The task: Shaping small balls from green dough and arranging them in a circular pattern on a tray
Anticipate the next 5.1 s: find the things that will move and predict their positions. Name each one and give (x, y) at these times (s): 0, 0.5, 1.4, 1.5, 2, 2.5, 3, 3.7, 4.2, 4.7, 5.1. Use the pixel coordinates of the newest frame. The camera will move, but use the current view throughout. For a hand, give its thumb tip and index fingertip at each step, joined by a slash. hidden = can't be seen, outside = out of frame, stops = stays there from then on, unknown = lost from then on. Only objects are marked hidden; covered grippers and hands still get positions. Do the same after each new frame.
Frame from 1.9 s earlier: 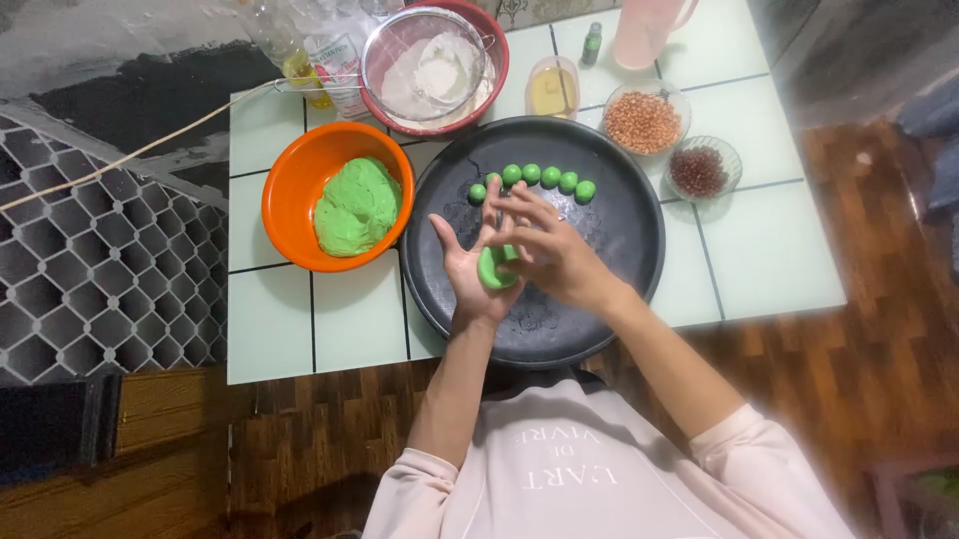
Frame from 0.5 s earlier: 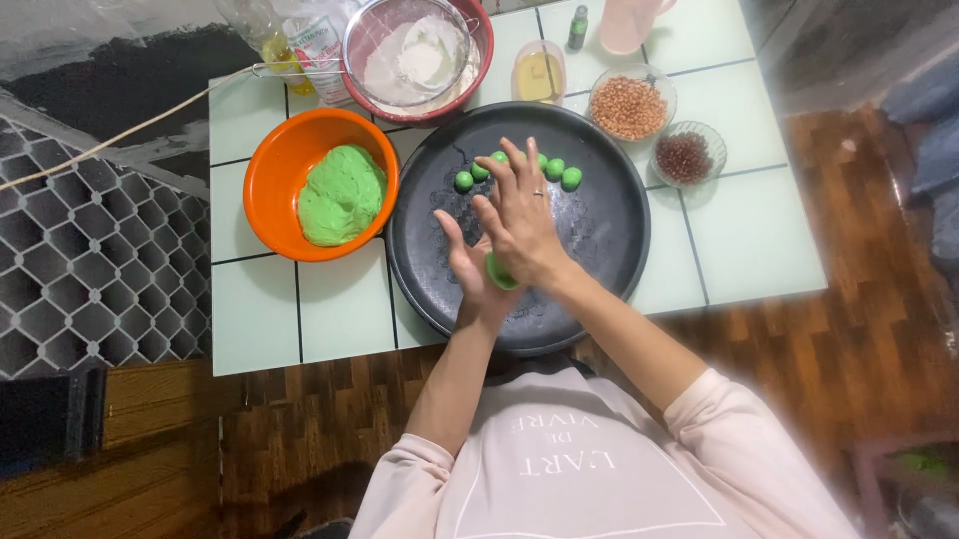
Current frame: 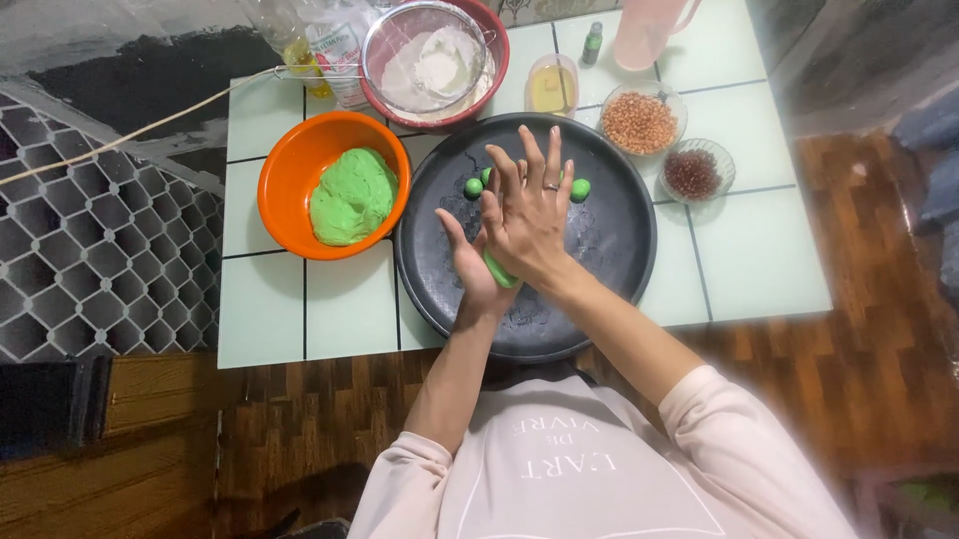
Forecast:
small piece of green dough: (499, 271) (499, 270) (489, 249) (492, 248) (488, 263) (498, 271) (495, 267) (474, 250) (459, 238) (466, 236) (503, 210)
left hand: (424, 216)/(495, 167) (429, 202)/(491, 159) (419, 201)/(484, 158) (424, 203)/(486, 168) (416, 216)/(482, 168) (431, 218)/(503, 175) (428, 211)/(493, 168) (425, 203)/(479, 165) (369, 203)/(432, 134) (390, 191)/(453, 129) (503, 205)/(504, 185)
right hand: (483, 194)/(488, 147) (476, 194)/(481, 146) (503, 253)/(500, 232) (502, 236)/(510, 205) (504, 213)/(497, 187) (471, 191)/(478, 149) (470, 193)/(475, 147) (460, 210)/(463, 163) (483, 221)/(475, 189) (477, 236)/(474, 218) (511, 193)/(515, 166)

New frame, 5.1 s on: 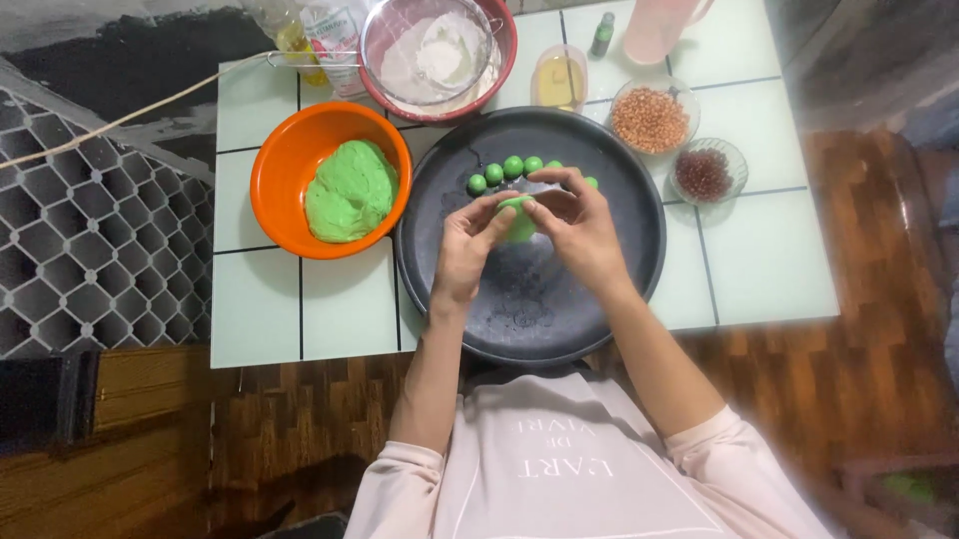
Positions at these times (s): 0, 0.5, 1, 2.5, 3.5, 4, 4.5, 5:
small piece of green dough: (515, 217) (520, 208) (546, 193) (500, 234) (506, 248) (507, 229) (492, 250) (504, 235)
left hand: (515, 212)/(516, 190) (528, 215)/(500, 178) (515, 209)/(509, 185) (415, 192)/(499, 134) (428, 175)/(519, 139) (430, 175)/(517, 127) (435, 207)/(489, 176) (449, 194)/(503, 165)
right hand: (525, 201)/(529, 172) (533, 199)/(536, 170) (553, 183)/(566, 157) (521, 175)/(529, 140) (488, 133)/(466, 111) (537, 124)/(531, 101) (635, 186)/(621, 175) (638, 144)/(640, 142)

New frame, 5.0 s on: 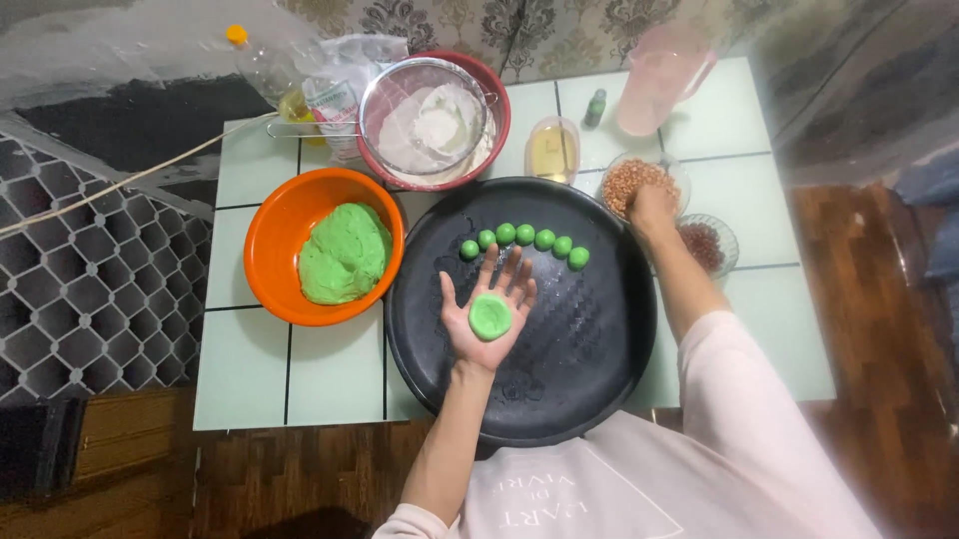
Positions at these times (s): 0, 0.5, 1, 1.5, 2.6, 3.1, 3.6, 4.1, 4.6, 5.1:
small piece of green dough: (490, 316) (492, 315) (481, 308) (490, 298) (482, 314) (467, 319) (469, 325) (463, 322) (461, 326) (467, 328)
left hand: (436, 274)/(492, 245) (443, 272)/(495, 249) (430, 267)/(479, 239) (437, 252)/(482, 224) (431, 266)/(480, 237) (422, 266)/(473, 237) (408, 276)/(471, 236) (422, 269)/(479, 241) (423, 267)/(488, 247) (445, 275)/(517, 267)
right hand: (631, 209)/(634, 207) (652, 188)/(642, 187) (662, 175)/(652, 172) (532, 289)/(507, 278) (485, 312)/(473, 320) (482, 327)/(461, 324) (470, 360)/(463, 299) (479, 332)/(457, 312) (479, 344)/(457, 328) (503, 346)/(440, 337)

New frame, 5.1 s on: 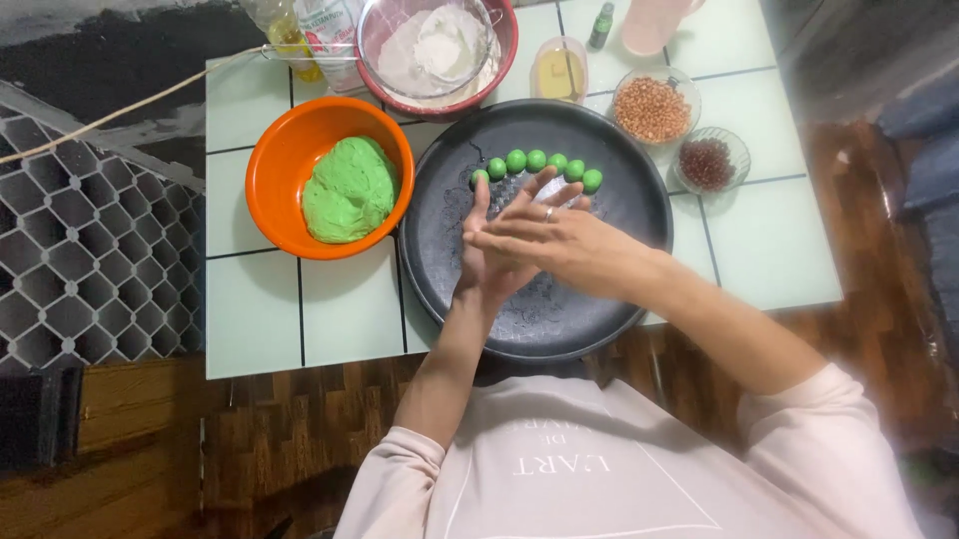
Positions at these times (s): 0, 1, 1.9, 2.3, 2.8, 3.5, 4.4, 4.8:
small piece of green dough: (502, 231) (513, 235) (509, 230) (517, 242) (511, 244) (514, 257) (505, 240) (504, 248)
left hand: (473, 181)/(548, 166) (454, 173)/(525, 152) (450, 177)/(517, 149) (463, 176)/(539, 156) (457, 185)/(525, 162) (448, 191)/(546, 165) (446, 184)/(524, 156) (437, 185)/(521, 156)
right hand: (540, 246)/(478, 236) (520, 246)/(503, 232) (544, 237)/(508, 225) (553, 233)/(520, 237) (520, 248)/(517, 246) (538, 246)/(505, 243) (515, 253)/(502, 240) (524, 242)/(495, 234)

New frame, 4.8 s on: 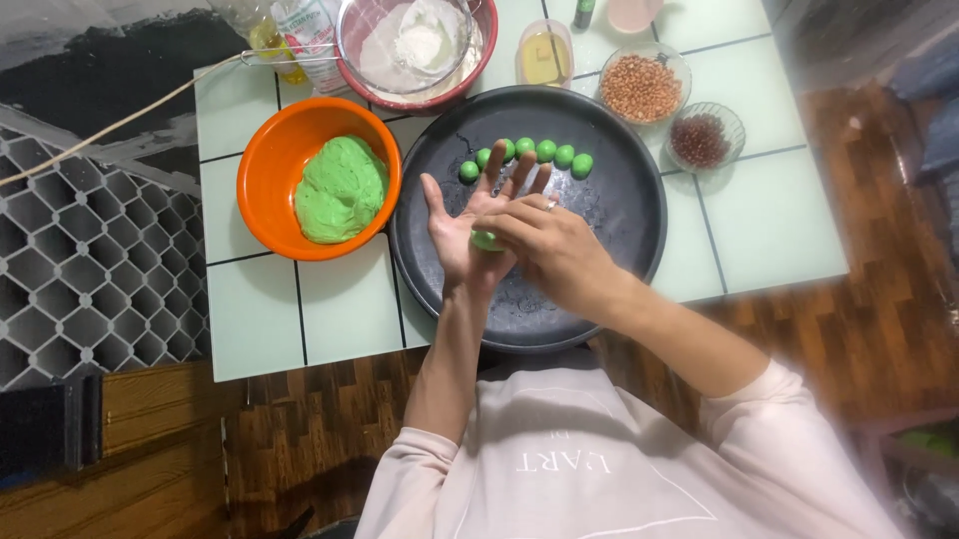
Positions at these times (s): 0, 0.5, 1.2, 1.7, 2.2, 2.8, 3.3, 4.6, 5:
left hand: (417, 177)/(499, 143) (417, 179)/(492, 145) (420, 166)/(509, 144) (407, 167)/(496, 136) (408, 174)/(491, 142) (408, 181)/(499, 139) (415, 182)/(500, 148) (436, 188)/(505, 155) (431, 185)/(508, 154)
right hand: (504, 231)/(473, 225) (518, 212)/(490, 209) (488, 244)/(471, 238) (474, 245)/(476, 240) (486, 240)/(477, 223) (496, 231)/(483, 234) (486, 238)/(468, 236) (511, 248)/(495, 240) (513, 243)/(490, 240)

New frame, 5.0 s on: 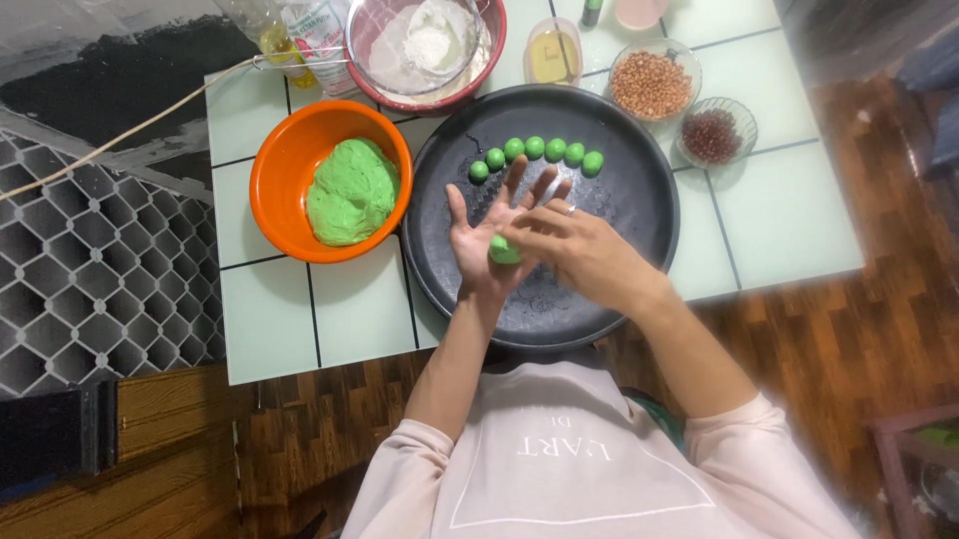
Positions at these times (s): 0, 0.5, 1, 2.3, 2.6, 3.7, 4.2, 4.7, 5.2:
small piece of green dough: (503, 249) (498, 255) (500, 256) (493, 247) (477, 244) hidden hidden hidden hidden
left hand: (442, 188)/(519, 156) (429, 198)/(504, 161) (442, 199)/(508, 164) (424, 194)/(488, 152) (407, 192)/(469, 147) (456, 222)/(501, 174) (435, 218)/(482, 162) (508, 206)/(516, 171) (472, 236)/(517, 184)
right hand: (526, 243)/(504, 242) (519, 257)/(507, 243) (520, 252)/(497, 241) (511, 271)/(492, 243) (493, 285)/(485, 246) (502, 229)/(547, 143) (469, 306)/(481, 211) (459, 279)/(477, 182) (486, 256)/(522, 155)

